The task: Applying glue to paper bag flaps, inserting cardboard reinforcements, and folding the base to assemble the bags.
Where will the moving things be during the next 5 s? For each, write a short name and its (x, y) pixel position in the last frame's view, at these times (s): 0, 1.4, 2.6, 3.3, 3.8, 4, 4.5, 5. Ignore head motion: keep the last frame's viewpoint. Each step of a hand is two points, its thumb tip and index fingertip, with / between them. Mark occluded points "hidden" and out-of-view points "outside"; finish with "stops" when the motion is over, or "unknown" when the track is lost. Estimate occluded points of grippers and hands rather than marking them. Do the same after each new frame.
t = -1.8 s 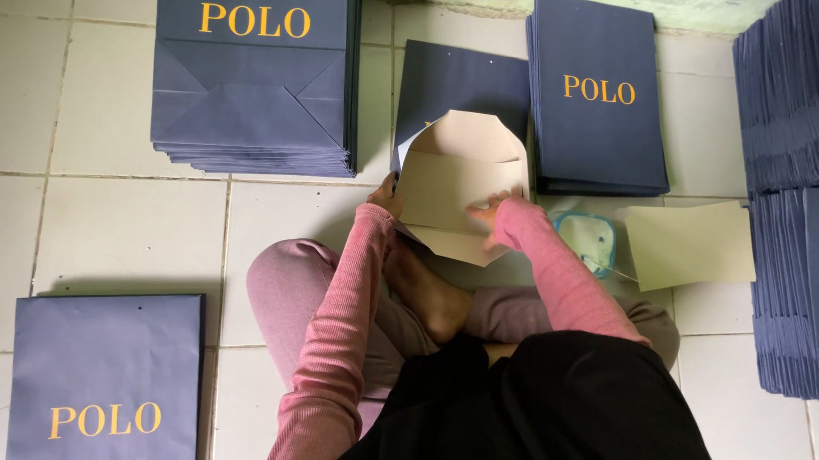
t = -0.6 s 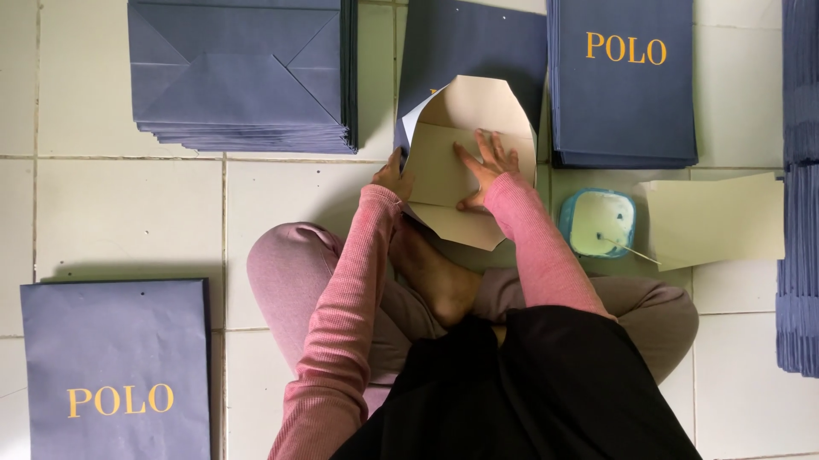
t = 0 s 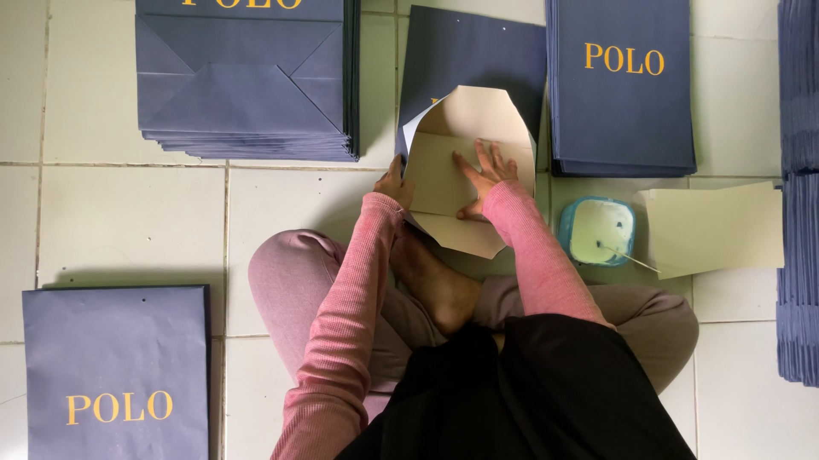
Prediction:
tan cardboard base insert: (468, 172) (466, 170) (456, 160) (459, 162) (463, 165) (466, 168) (477, 176) (478, 175)
thin glue applicator stick: (633, 261) (633, 261) (624, 235) (602, 238) (599, 232) (526, 184) (440, 143) (451, 163)
left hand: (406, 181)/(399, 157) (438, 214)/(439, 194) (428, 220)/(438, 190) (430, 219)/(439, 188) (429, 219)/(435, 194) (434, 220)/(435, 204) (456, 227)/(440, 209) (462, 231)/(441, 208)
right hand: (460, 217)/(458, 156) (481, 205)/(460, 155) (623, 235)/(622, 231) (609, 240)/(603, 238) (626, 237)/(616, 234) (546, 189)/(544, 182) (445, 141)/(441, 138) (462, 164)/(454, 161)

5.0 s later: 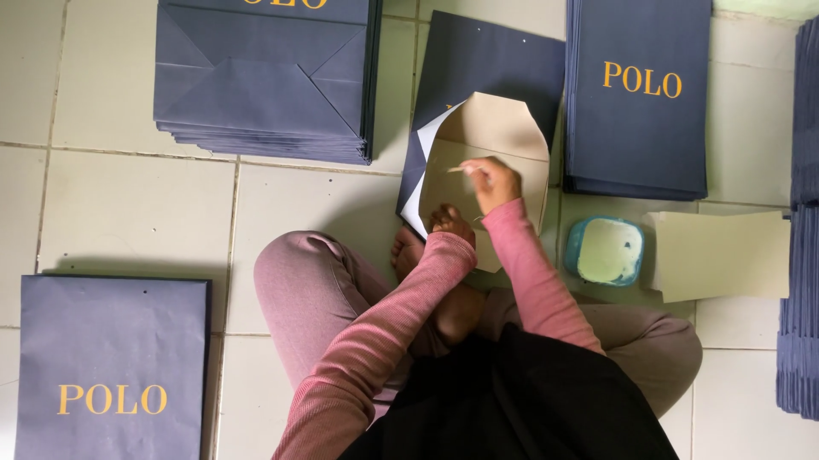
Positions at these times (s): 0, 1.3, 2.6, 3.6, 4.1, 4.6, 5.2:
thin glue applicator stick: (461, 169) (507, 209) (630, 261) (642, 260) (642, 260) (634, 261) (637, 274)
left hand: (465, 237)/(446, 213) (469, 232)/(463, 224) (459, 230)/(458, 222) (446, 181)/(432, 147) (448, 187)/(432, 154) stops
right hand: (471, 170)/(463, 167) (510, 225)/(508, 231) (632, 259)/(642, 246) (501, 188)/(509, 160) (491, 191)/(511, 159) (647, 272)/(641, 267) (641, 281)/(641, 274)

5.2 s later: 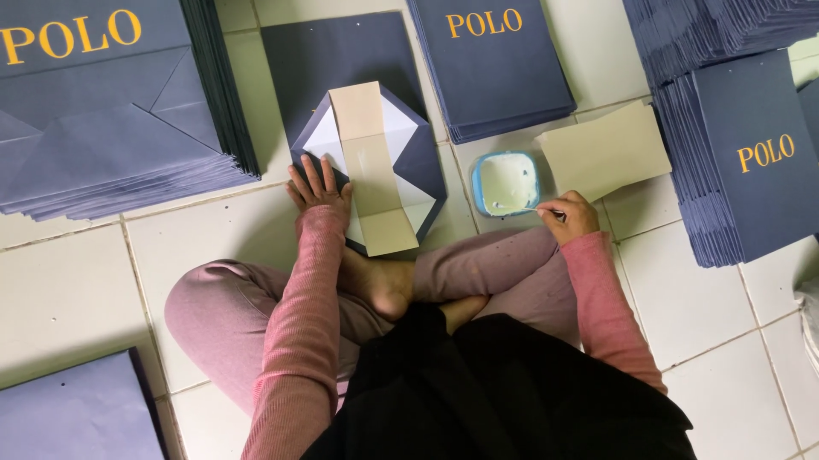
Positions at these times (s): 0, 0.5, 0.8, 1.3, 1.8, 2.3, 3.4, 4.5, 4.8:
navy POLO paper bag: (354, 128) (361, 133) stops
thin glue applicator stick: (534, 210) (435, 170) (338, 161) (347, 133) (334, 152) (319, 161) (337, 133) (337, 130) (312, 167)
left hand: (350, 183)/(324, 160) (330, 173)/(309, 159) (336, 180)/(297, 159) stops
right hand: (541, 214)/(540, 208) (458, 183)/(458, 174) (360, 170)/(355, 163) (367, 140)/(362, 137) (358, 155)/(353, 153) (344, 168)/(339, 167) (360, 141)/(355, 139) (359, 142)/(354, 142) (339, 172)/(334, 173)

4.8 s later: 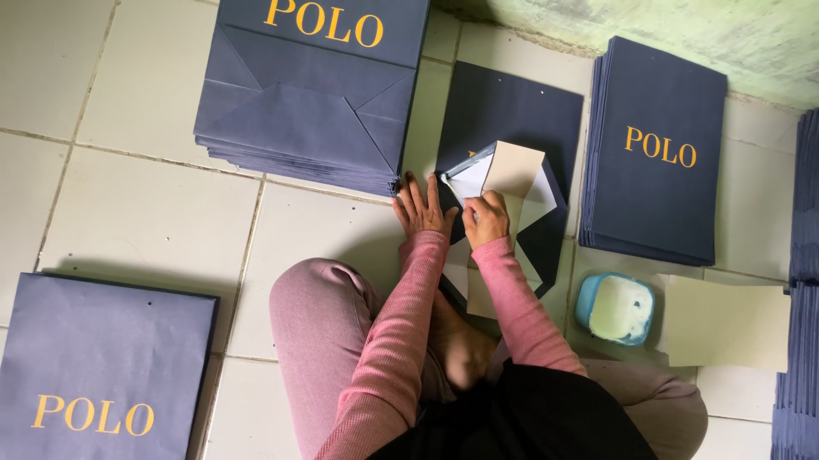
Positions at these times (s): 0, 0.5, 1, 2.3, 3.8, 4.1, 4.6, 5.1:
thin glue applicator stick: (456, 193) (501, 163) (520, 170) (500, 164) (608, 311) (629, 320) (615, 336) (574, 225)
right hand: (468, 205)/(465, 204) (511, 179)/(509, 176) (514, 186)/(514, 182) (499, 178)/(500, 171) (621, 324)/(619, 318) (642, 340)/(640, 333) (631, 352)/(631, 344) (582, 241)/(584, 236)

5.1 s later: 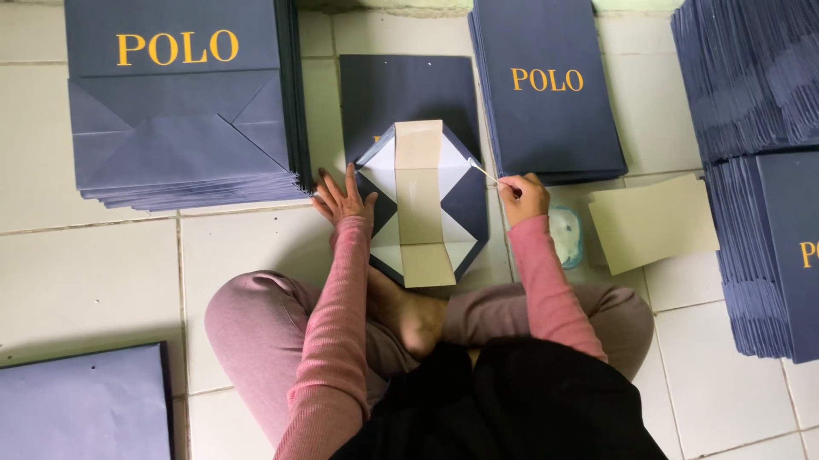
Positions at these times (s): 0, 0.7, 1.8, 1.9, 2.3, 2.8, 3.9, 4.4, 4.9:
thin glue applicator stick: (488, 175) (455, 136) (451, 131) (456, 139) (481, 166) (458, 138) (453, 135) (486, 172) (570, 246)
right hand: (500, 187)/(500, 182) (474, 145)/(471, 142) (471, 139)/(467, 138) (477, 147)/(472, 146) (496, 173)/(492, 172) (476, 143)/(471, 142) (474, 142)/(470, 143) (502, 178)/(498, 176) (571, 232)/(575, 221)

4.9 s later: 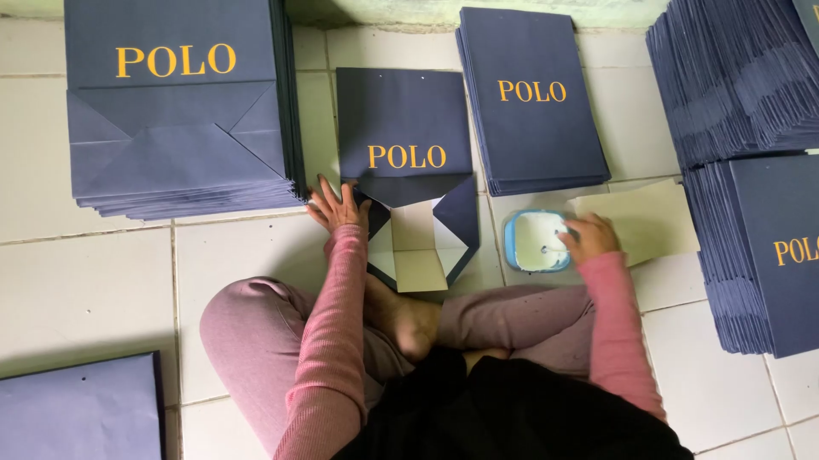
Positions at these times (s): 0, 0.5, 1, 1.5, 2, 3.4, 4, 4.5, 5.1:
navy POLO paper bag: (408, 174) (412, 169) (409, 169) (407, 170) (401, 170) (392, 171) (383, 164) (385, 158) (392, 155)
thin glue applicator stick: (559, 250) (574, 242) (574, 242) (574, 242) (574, 242) (574, 242) (574, 242) (552, 246) (564, 246)
left hand: (367, 205)/(350, 188) (360, 205)/(356, 181) (396, 211)/(367, 176) (388, 219)/(362, 188) (398, 234)/(378, 218) (377, 217)/(373, 187) (374, 225)/(370, 198) (373, 223)/(369, 196) (422, 256)/(420, 260)
right hand: (561, 237)/(564, 227) (452, 222)/(424, 188) (449, 225)/(422, 191) (446, 227)/(419, 191) (440, 225)/(431, 178) (432, 234)/(418, 214) (425, 223)/(415, 205) (553, 255)/(551, 246) (559, 249)/(558, 245)

